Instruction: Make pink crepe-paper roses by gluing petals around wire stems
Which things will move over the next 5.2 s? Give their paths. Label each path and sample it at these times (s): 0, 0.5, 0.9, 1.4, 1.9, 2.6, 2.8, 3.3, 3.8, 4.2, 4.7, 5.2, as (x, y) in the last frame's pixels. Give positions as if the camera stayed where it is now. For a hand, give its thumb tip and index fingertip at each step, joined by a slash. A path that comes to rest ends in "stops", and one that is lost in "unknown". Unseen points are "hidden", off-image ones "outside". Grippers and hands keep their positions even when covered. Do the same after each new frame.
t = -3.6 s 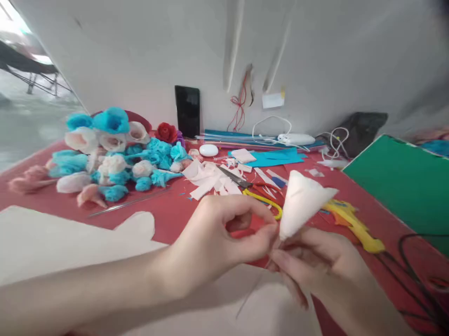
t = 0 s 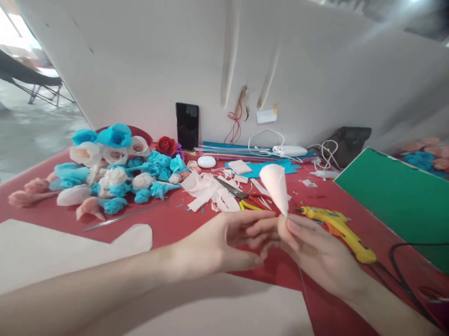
pink crepe-paper rose on wire stem: (276, 186) (272, 197) (256, 216) (282, 216) (296, 248) (275, 246) (269, 242) (250, 248) (238, 301) outside (222, 331) (225, 306)
pink crepe-paper petal: (134, 239) (134, 239) (134, 239) (134, 239) (134, 239) (134, 239) (134, 239) (134, 239) (128, 248) (114, 268) (122, 254) (159, 231)
large pink crepe-paper sheet: (168, 303) (168, 303) (168, 303) (168, 303) (168, 303) (168, 303) (168, 303) (168, 303) (137, 328) outside (132, 322) (139, 321)
left hand: (268, 267)/(287, 230) (224, 223)/(248, 226) (229, 222)/(253, 210) (280, 242)/(280, 216) (279, 255)/(295, 246) (243, 224)/(257, 207) (194, 206)/(203, 208) (132, 243)/(139, 238) (134, 235)/(147, 233) (139, 236)/(144, 238) (145, 227)/(149, 233) (167, 198)/(170, 201)
right hand: (285, 219)/(301, 255) (283, 221)/(276, 232) (287, 221)/(275, 218) (281, 226)/(276, 250) (268, 253)/(260, 224) (279, 238)/(278, 234) (279, 239)/(278, 235) (262, 256)/(261, 247) (229, 331)/(213, 322) (261, 313)/(219, 316) (251, 297)/(218, 298) (245, 294)/(234, 285)

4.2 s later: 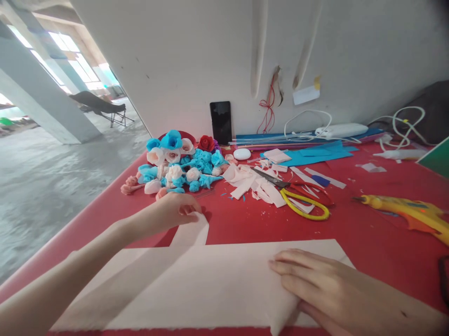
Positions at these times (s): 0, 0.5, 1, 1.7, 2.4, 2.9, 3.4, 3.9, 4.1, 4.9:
pink crepe-paper rose on wire stem: (284, 310) (277, 294) (279, 273) (386, 214) (355, 218) (318, 187) (319, 188) (326, 192) (329, 191) (332, 195)
pink crepe-paper petal: (193, 231) (196, 223) (223, 205) (348, 191) (343, 199) (358, 188) (360, 190) (373, 192) (376, 192) (382, 194)
large pink crepe-paper sheet: (203, 285) (208, 271) (212, 270) stops
left hand: (199, 215)/(201, 217) (201, 208)/(204, 213) (217, 184)/(219, 187) (356, 224)/(423, 201) (363, 243)/(381, 205) (351, 203)/(346, 210) (342, 197)/(310, 214) (350, 208)/(333, 219) (363, 214)/(365, 216) (366, 221)/(364, 216)
right hand: (315, 287)/(273, 283) (304, 271)/(269, 269) (298, 267)/(286, 259) (338, 227)/(348, 222) (327, 228)/(332, 217) (325, 224)/(342, 208) (348, 204)/(324, 197) (327, 226)/(313, 210) (327, 224)/(314, 204) (328, 224)/(318, 204)

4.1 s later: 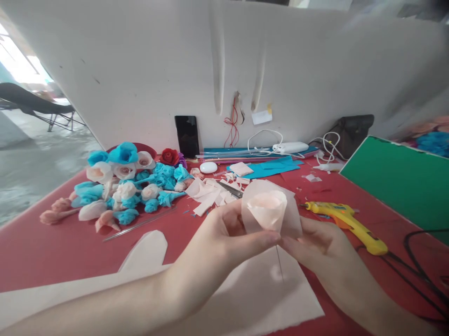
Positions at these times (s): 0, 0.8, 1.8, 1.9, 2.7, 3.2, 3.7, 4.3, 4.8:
pink crepe-paper rose on wire stem: (268, 209) (270, 213) (269, 212) (269, 212) (271, 210) (265, 216) (266, 217) stops
pink crepe-paper petal: (289, 213) (292, 215) (292, 216) (291, 216) (272, 238) (272, 239) (288, 223) (290, 227) (291, 227)
left hand: (288, 231)/(288, 233) (290, 238)/(289, 232) (293, 232)/(298, 226) (292, 231)/(298, 228) (287, 245)/(290, 233) (281, 247)/(283, 225) (281, 248)/(286, 236) (281, 262)/(284, 241) (284, 262)/(279, 214)
right hand: (271, 239)/(259, 221) (270, 241)/(262, 222) (268, 246)/(262, 223) (267, 244)/(258, 225) (281, 234)/(264, 235) (276, 234)/(270, 250) (272, 239)/(274, 255) (276, 251)/(270, 251) (276, 251)/(271, 254)

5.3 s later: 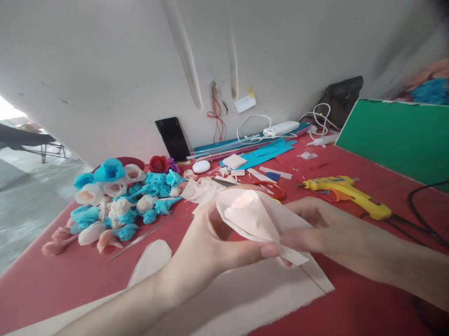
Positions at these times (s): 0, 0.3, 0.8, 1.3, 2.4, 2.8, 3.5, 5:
pink crepe-paper rose on wire stem: (253, 217) (253, 218) (249, 231) (250, 229) (249, 235) (248, 237) (251, 237) (246, 232)
pink crepe-paper petal: (281, 217) (281, 217) (280, 215) (279, 214) (278, 223) (279, 227) (286, 223) (285, 226)
left hand: (280, 252)/(272, 215) (277, 259)/(274, 226) (266, 259)/(272, 187) (271, 256)/(265, 180) (272, 258)/(263, 170) (264, 254)/(277, 242) (265, 242)/(273, 245) (262, 243)/(275, 251)
right hand: (268, 240)/(273, 254) (271, 244)/(279, 261) (278, 256)/(262, 242) (274, 241)/(275, 247) (273, 253)/(277, 259) (275, 252)/(272, 252) (274, 255)/(280, 259) (266, 255)/(280, 260)

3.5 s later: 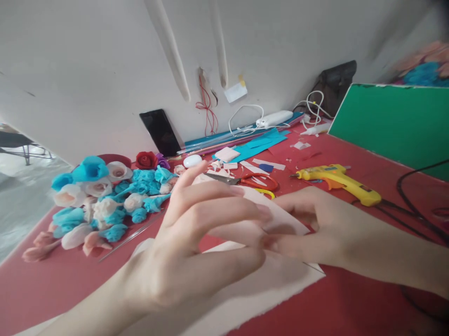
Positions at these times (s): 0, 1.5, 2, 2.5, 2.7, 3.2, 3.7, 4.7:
pink crepe-paper petal: (274, 217) (273, 219) (272, 214) (271, 211) (272, 212) (271, 208) (269, 204) (259, 218)
right hand: (262, 250)/(268, 254) (253, 250)/(268, 255) (256, 240)/(240, 238) (259, 253)/(263, 257) (260, 254)/(264, 256) (263, 246)/(256, 249) (264, 253)/(263, 254) (263, 256)/(274, 250)

